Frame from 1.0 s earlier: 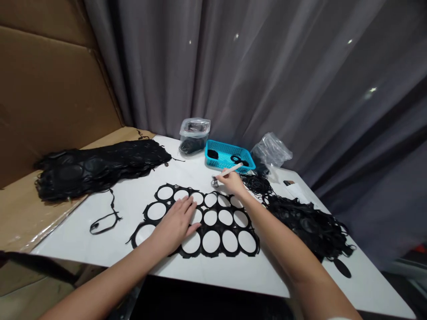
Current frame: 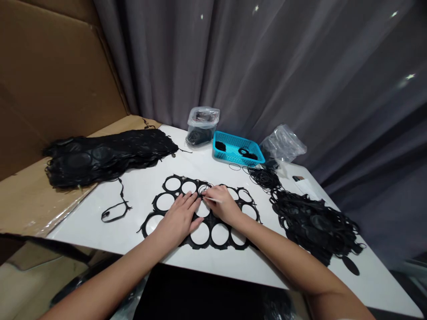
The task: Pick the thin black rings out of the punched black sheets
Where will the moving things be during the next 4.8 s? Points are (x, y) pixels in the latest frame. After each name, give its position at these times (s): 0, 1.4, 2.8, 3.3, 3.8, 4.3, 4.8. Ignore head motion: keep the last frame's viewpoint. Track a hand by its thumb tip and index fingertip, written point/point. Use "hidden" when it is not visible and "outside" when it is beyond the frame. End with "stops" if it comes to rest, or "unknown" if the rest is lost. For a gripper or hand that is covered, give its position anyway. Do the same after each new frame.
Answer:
white pen-shaped tool: (212, 199) (203, 185) (205, 160) (187, 181) (186, 183) (186, 184) (191, 169)
bunch of thin black rings: (203, 190) (186, 188) (190, 173) (171, 187) (170, 187) (170, 187) (182, 171)
left hand: (202, 217)/(201, 200) (189, 214)/(187, 198) (180, 210)/(175, 194) (174, 210)/(170, 197) stops
right hand: (205, 198)/(203, 200) (189, 193)/(191, 195) (193, 168)/(198, 171) (172, 190)/(175, 193) (172, 191)/(173, 193) (172, 192)/(172, 194) (188, 168)/(186, 170)

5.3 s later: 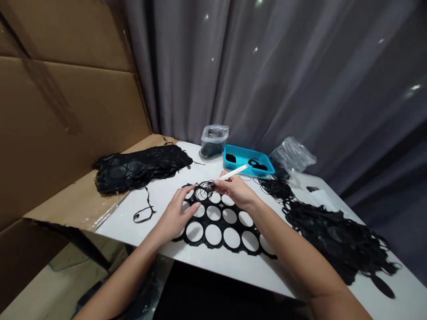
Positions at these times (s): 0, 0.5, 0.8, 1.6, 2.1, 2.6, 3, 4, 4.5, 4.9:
white pen-shaped tool: (233, 173) (257, 211) (274, 216) (225, 213) (197, 205) (195, 209) (205, 172) (210, 216) (232, 176) (229, 206)
bunch of thin black rings: (205, 190) (233, 229) (246, 236) (156, 293) (157, 234) (158, 234) (160, 232) (177, 231) (177, 230) (195, 229)
left hand: (197, 202)/(196, 188) (234, 225)/(235, 197) (248, 231)/(248, 202) (145, 301)/(163, 285) (180, 237)/(182, 218) (179, 234)/(182, 218) (180, 234)/(182, 219) (196, 235)/(199, 218) (195, 233)/(199, 219) (212, 234)/(215, 219)
right hand: (213, 181)/(222, 182) (240, 224)/(248, 221) (255, 232)/(261, 231) (205, 226)/(211, 226) (184, 214)/(186, 217) (184, 216)/(186, 220) (206, 173)/(202, 174) (200, 219)/(200, 223) (225, 182)/(226, 184) (217, 214)/(222, 217)

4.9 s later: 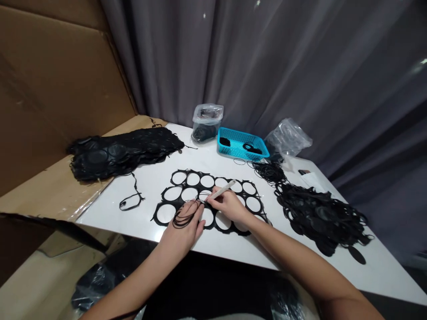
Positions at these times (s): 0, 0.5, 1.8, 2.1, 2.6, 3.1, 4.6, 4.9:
white pen-shaped tool: (221, 191) (219, 202) (228, 149) (246, 152) (240, 193) (239, 205) (259, 192) (256, 199)
bunch of thin black rings: (185, 215) (185, 216) (195, 202) (195, 203) (200, 214) (200, 213) (222, 216) (221, 218)
left hand: (203, 219)/(206, 204) (202, 220)/(206, 205) (212, 209)/(216, 196) (213, 209)/(217, 195) (218, 220)/(222, 206) (219, 220)/(223, 206) (239, 221)/(241, 207) (238, 224)/(241, 211)
right hand: (208, 199)/(213, 203) (207, 205)/(207, 209) (212, 157)/(217, 156) (227, 161)/(233, 160) (226, 201)/(227, 204) (226, 204)/(227, 208) (243, 198)/(244, 200) (241, 203)/(242, 205)

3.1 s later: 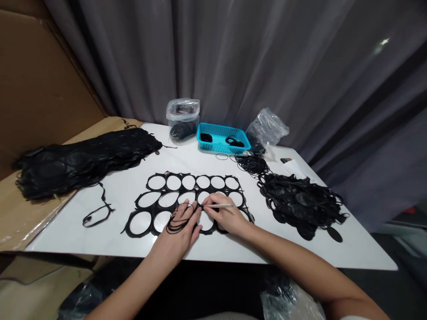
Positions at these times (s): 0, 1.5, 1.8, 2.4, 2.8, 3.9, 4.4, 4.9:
white pen-shaped tool: (219, 206) (238, 190) (236, 197) (234, 197) (234, 196) (257, 190) (256, 196) (252, 195)
bunch of thin black rings: (178, 220) (201, 220) (200, 223) (201, 222) (200, 222) (230, 222) (210, 201) (217, 206)
left hand: (199, 224)/(202, 209) (220, 222)/(221, 207) (219, 226)/(221, 211) (218, 226)/(222, 212) (217, 226)/(222, 213) (239, 219)/(237, 191) (224, 201)/(229, 195) (226, 216)/(231, 203)
right hand: (205, 206)/(207, 210) (223, 198)/(225, 200) (222, 203)/(223, 205) (220, 202)/(221, 205) (220, 201)/(221, 204) (240, 212)/(243, 209) (241, 199)/(239, 200) (239, 200)/(237, 202)

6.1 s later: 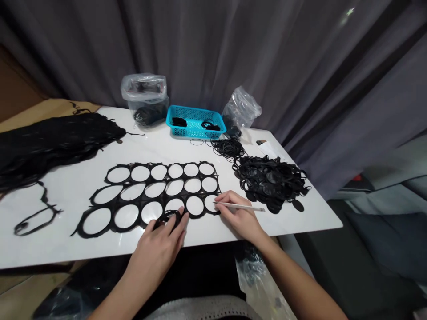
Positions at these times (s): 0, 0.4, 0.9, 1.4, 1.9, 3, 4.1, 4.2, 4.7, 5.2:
white pen-shaped tool: (240, 207) (214, 210) (202, 233) (218, 180) (191, 213) (172, 205) (168, 214) (168, 215) (161, 252) (162, 180)
bunch of thin black rings: (168, 220) (172, 220) (173, 221) (153, 226) (149, 232) (115, 249) (121, 245) (122, 245) (121, 244) (103, 259)
left hand: (180, 229)/(190, 214) (182, 233)/(191, 217) (181, 232)/(193, 219) (169, 239)/(180, 222) (161, 244)/(172, 228) (135, 257)/(145, 236) (137, 255)/(149, 238) (136, 255)/(149, 238) (134, 255)/(147, 238) (121, 269)/(135, 244)
right hand: (217, 205)/(218, 211) (196, 214)/(198, 220) (194, 220)/(188, 221) (202, 189)/(204, 193) (175, 223)/(173, 226) (156, 219)/(161, 222) (150, 229)/(154, 233) (150, 230)/(153, 234) (150, 234)/(148, 234) (149, 194)/(155, 197)

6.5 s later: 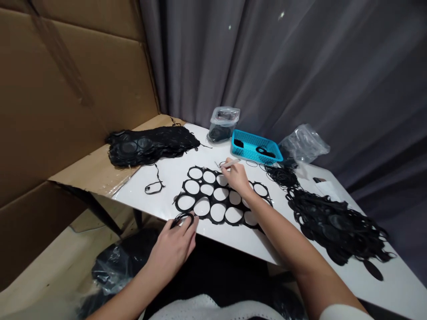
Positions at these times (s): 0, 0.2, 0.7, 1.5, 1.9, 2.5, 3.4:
white pen-shaped tool: (230, 164) (211, 180) (199, 198) (236, 155) (284, 164) (290, 151) (418, 180)
punched black sheet: (222, 196) (222, 196) (222, 196) (222, 196) (222, 196) (222, 196) (315, 200)
bunch of thin black rings: (182, 219) (169, 216) (166, 217) (163, 212) (212, 158) (252, 154) (225, 142)
left hand: (191, 230)/(200, 218) (183, 227)/(190, 212) (179, 226)/(184, 213) (175, 226)/(187, 213) (224, 165)/(220, 163) (259, 160)/(258, 154) (228, 140)/(236, 139)
right hand: (222, 167)/(223, 170) (200, 189)/(204, 192) (187, 208)/(190, 210) (228, 155)/(230, 158) (270, 178)/(278, 178) (272, 155)/(277, 159) (362, 174)/(360, 181)

